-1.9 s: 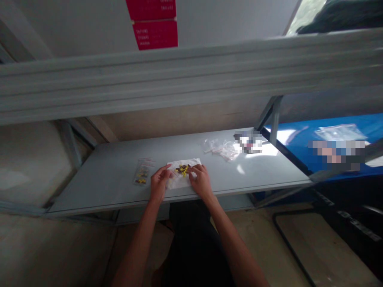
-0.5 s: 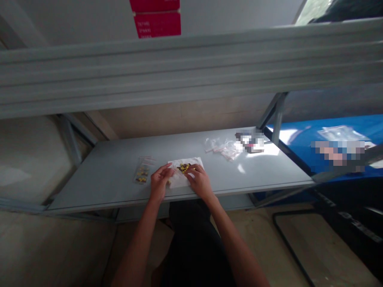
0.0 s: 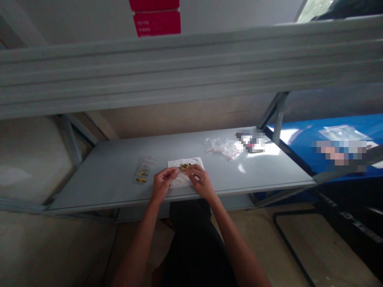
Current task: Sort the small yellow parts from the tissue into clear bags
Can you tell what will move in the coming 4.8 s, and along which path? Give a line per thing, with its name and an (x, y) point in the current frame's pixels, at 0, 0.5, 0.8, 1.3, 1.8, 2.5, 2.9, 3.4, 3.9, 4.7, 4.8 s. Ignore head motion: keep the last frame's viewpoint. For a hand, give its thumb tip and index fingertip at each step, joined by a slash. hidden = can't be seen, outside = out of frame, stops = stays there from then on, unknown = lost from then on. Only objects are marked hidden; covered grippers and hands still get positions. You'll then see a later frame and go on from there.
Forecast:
small clear zip bag: (175, 178) (172, 179) (174, 180) (175, 180) (172, 180) (176, 184) (177, 184) (177, 184) (175, 184) (177, 185) (178, 186)
left hand: (177, 172)/(177, 168) (172, 169)/(172, 163) (177, 172)/(177, 166) (178, 172)/(177, 166) (176, 173)/(174, 170) (179, 175)/(178, 175) (179, 175)/(179, 177) (177, 173)/(177, 175) (177, 172)/(175, 175) (179, 175)/(179, 176) (181, 176)/(180, 176)

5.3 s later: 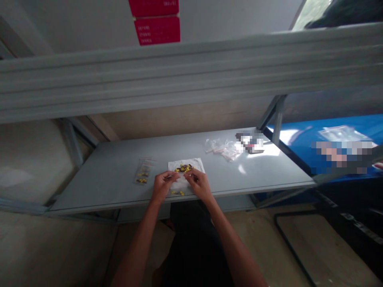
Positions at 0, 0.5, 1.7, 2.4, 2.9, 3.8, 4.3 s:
small clear zip bag: (178, 185) (178, 186) hidden hidden (142, 174) stops
small clear zip bag: hidden hidden hidden (210, 145) (184, 163) (163, 173) (170, 175)
right hand: (184, 174)/(183, 177) (182, 176)/(185, 182) (188, 170)/(185, 180) (211, 152)/(206, 143) (188, 159)/(184, 160) (180, 168)/(179, 171) (176, 171)/(175, 172)

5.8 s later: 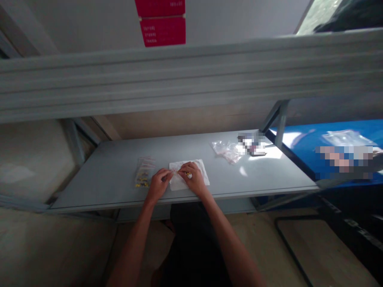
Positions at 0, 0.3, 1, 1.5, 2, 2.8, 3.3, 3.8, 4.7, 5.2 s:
small clear zip bag: (172, 178) (164, 176) (172, 179) (164, 176) (168, 179) (166, 177) (170, 178) (167, 178) (167, 177) (172, 179)
left hand: (173, 173)/(175, 175) (166, 170)/(169, 172) (174, 174)/(176, 175) (164, 170)/(167, 173) (171, 173)/(174, 175) (167, 171)/(170, 172) (172, 173)/(173, 174) (168, 171)/(171, 175) (169, 171)/(172, 174) (173, 173)/(175, 175)
right hand: (180, 171)/(179, 173) (182, 171)/(178, 170) (178, 173)/(176, 175) (178, 176)/(175, 175) (181, 170)/(178, 172) (182, 172)/(180, 172) (183, 169)/(181, 170) (187, 169)/(182, 166) (185, 170)/(183, 171) (178, 174)/(175, 170)

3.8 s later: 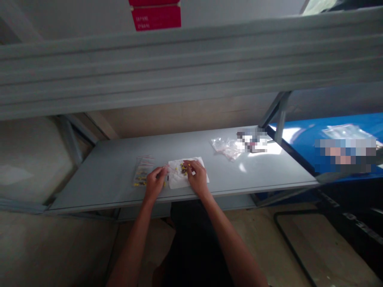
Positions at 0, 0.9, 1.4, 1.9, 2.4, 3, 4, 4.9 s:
small clear zip bag: (166, 176) (166, 175) (171, 177) (175, 179) (174, 183) stops
right hand: (186, 166)/(181, 163) (184, 168)/(182, 168) (177, 172)/(173, 167) (179, 170)/(178, 167) (176, 173)/(175, 175) stops

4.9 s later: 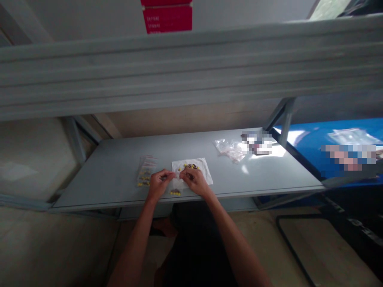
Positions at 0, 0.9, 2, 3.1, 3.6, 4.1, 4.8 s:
small clear zip bag: (176, 184) (177, 183) (146, 176) stops
small clear zip bag: hidden hidden (221, 149) (172, 173) (178, 175) (177, 175) (173, 174)
left hand: (175, 174)/(176, 176) (171, 172)/(175, 171) (178, 170)/(180, 164) (172, 173)/(170, 161) (177, 174)/(176, 165) (178, 175)/(177, 166) (173, 173)/(171, 164)
right hand: (181, 175)/(181, 179) (182, 170)/(178, 171) (218, 151)/(212, 149) (187, 171)/(185, 169) (185, 169)/(182, 170) (185, 174)/(178, 170) (188, 170)/(185, 170)

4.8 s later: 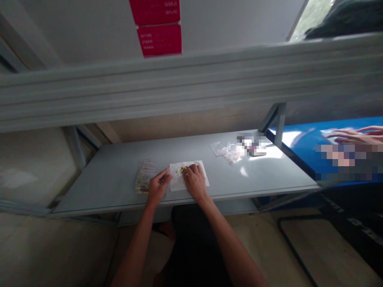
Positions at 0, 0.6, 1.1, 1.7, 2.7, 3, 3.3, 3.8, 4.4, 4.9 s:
small clear zip bag: (171, 177) (175, 180) (167, 177) (176, 180) (171, 178) (176, 180) (167, 177) (175, 181) (173, 179) (177, 182)
left hand: (171, 176)/(169, 168) (174, 177)/(174, 171) (168, 174)/(168, 168) (175, 177)/(176, 172) (172, 175)/(172, 169) (176, 177)/(176, 170) (163, 171)/(169, 173) (175, 176)/(174, 173) (169, 173)/(173, 175) (177, 178)/(178, 175)

